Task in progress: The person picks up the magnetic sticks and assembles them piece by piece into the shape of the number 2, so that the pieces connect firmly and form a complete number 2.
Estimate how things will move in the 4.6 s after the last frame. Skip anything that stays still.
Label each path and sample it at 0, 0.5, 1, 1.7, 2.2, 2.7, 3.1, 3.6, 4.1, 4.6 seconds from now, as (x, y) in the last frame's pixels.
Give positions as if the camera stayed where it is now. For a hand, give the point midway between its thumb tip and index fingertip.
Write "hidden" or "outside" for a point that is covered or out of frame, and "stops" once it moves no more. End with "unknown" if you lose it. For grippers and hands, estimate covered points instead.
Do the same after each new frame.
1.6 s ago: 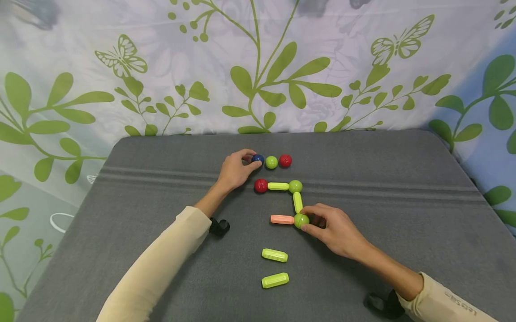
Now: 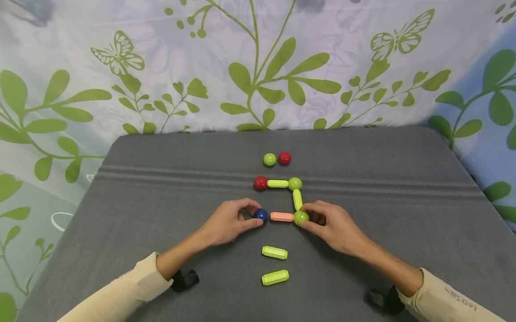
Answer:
lime green magnetic stick: (275, 253) (275, 253) (275, 253) (275, 253) (275, 253) (274, 253) (258, 251) (251, 249) (252, 236) (257, 233)

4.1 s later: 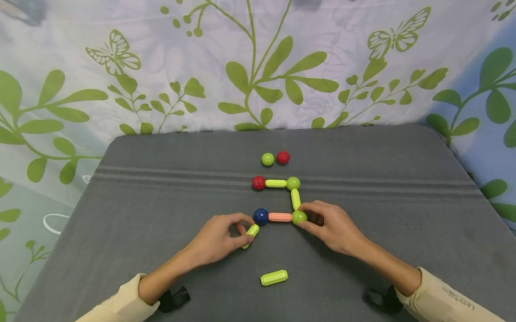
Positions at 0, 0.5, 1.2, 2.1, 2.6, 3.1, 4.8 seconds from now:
lime green magnetic stick: (251, 236) (256, 233) (255, 234) (261, 236) stops
left hand: (258, 235) (261, 228) (261, 228) (268, 232) (268, 232) (267, 232) (274, 159)

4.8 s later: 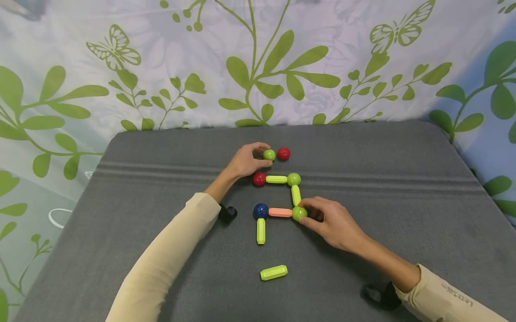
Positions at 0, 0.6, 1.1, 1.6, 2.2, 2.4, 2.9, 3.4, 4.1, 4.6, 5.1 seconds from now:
green magnetic ball: (269, 156) (269, 155) (268, 155) (266, 158) (261, 163) (261, 162) (261, 167) (261, 170) (263, 182) (263, 190) (263, 199)
left hand: (274, 155) (273, 154) (272, 156) (270, 158) (265, 161) (265, 162) (265, 167) (265, 170) (267, 183) (266, 191) (266, 200)

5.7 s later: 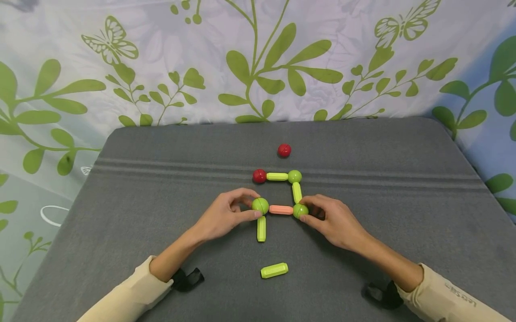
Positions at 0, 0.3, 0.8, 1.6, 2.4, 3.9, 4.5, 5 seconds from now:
green magnetic ball: (260, 207) (260, 215) (260, 231) (260, 248) stops
left hand: (264, 208) (264, 217) (264, 231) (265, 247) (264, 253) stops

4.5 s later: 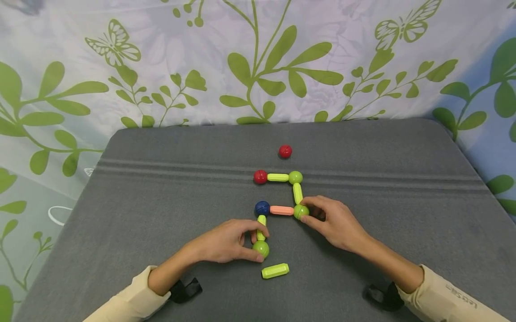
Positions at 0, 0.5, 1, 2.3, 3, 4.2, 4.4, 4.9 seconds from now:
lime green magnetic stick: (276, 271) (276, 271) (276, 271) (276, 271) (275, 271) (279, 261) (281, 260) (281, 254)
right hand: (303, 214) (303, 214) (303, 214) (287, 266) (288, 275) (293, 264) (294, 263) (296, 258)

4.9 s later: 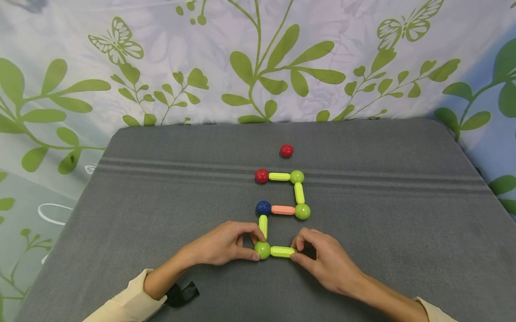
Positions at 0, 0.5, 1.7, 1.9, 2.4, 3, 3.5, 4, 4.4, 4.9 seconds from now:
right hand: (298, 256) (295, 254) (295, 201) (295, 184) (294, 166) (289, 153) stops

